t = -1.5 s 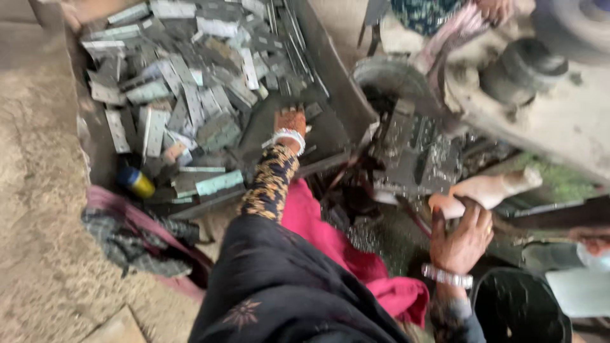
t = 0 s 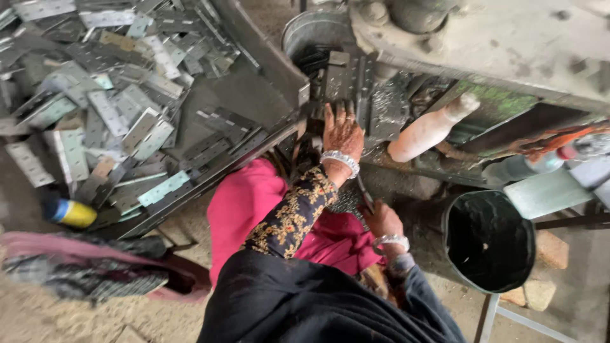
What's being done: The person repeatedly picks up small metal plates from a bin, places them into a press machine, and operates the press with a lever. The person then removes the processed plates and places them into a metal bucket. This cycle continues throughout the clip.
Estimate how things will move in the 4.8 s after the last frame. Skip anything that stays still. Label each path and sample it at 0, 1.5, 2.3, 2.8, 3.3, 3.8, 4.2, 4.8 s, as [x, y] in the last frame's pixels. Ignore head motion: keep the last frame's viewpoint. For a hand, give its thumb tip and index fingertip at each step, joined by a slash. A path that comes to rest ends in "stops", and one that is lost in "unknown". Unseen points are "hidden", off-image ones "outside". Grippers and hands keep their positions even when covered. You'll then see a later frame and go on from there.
metal press lever: [366, 197] [364, 188] [364, 183] [364, 195] [364, 195] [365, 194] [367, 187] [369, 182]
dark metal hinge plate: [355, 91] [352, 86] [350, 114] [352, 98] [352, 94] [352, 93] [352, 85] [351, 79]
left hand: [360, 129]/[352, 126] [354, 109]/[353, 97] [362, 142]/[353, 129] [356, 125]/[351, 115] [356, 121]/[356, 104] [356, 120]/[355, 106] [360, 110]/[356, 101] [367, 109]/[364, 93]
right hand: [358, 205]/[375, 206] [362, 211]/[378, 205] [361, 202]/[375, 198] [360, 210]/[373, 211] [363, 209]/[377, 207] [361, 205]/[374, 206] [368, 203]/[381, 203] [370, 202]/[382, 200]

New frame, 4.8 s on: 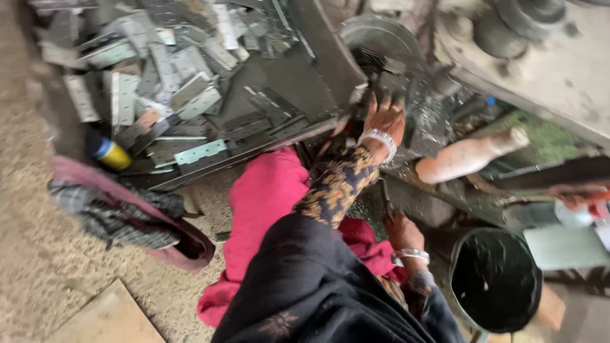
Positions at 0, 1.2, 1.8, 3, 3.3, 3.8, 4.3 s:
metal press lever: [385, 195] [387, 196] [384, 198] [376, 205] [384, 195] [384, 184] [388, 193]
dark metal hinge plate: [272, 102] [319, 114] [389, 125] [397, 100] [396, 99] [390, 124] [403, 115]
left hand: [403, 123]/[404, 107] [310, 115]/[309, 108] [389, 158]/[377, 150] [388, 134]/[384, 128] [390, 123]/[387, 116] [384, 152]/[380, 137] [405, 136]/[398, 134]
right hand: [382, 215]/[393, 216] [382, 214]/[396, 205] [380, 210]/[394, 202] [381, 218]/[391, 217] [381, 214]/[394, 214] [387, 197]/[396, 198] [385, 200]/[397, 198]

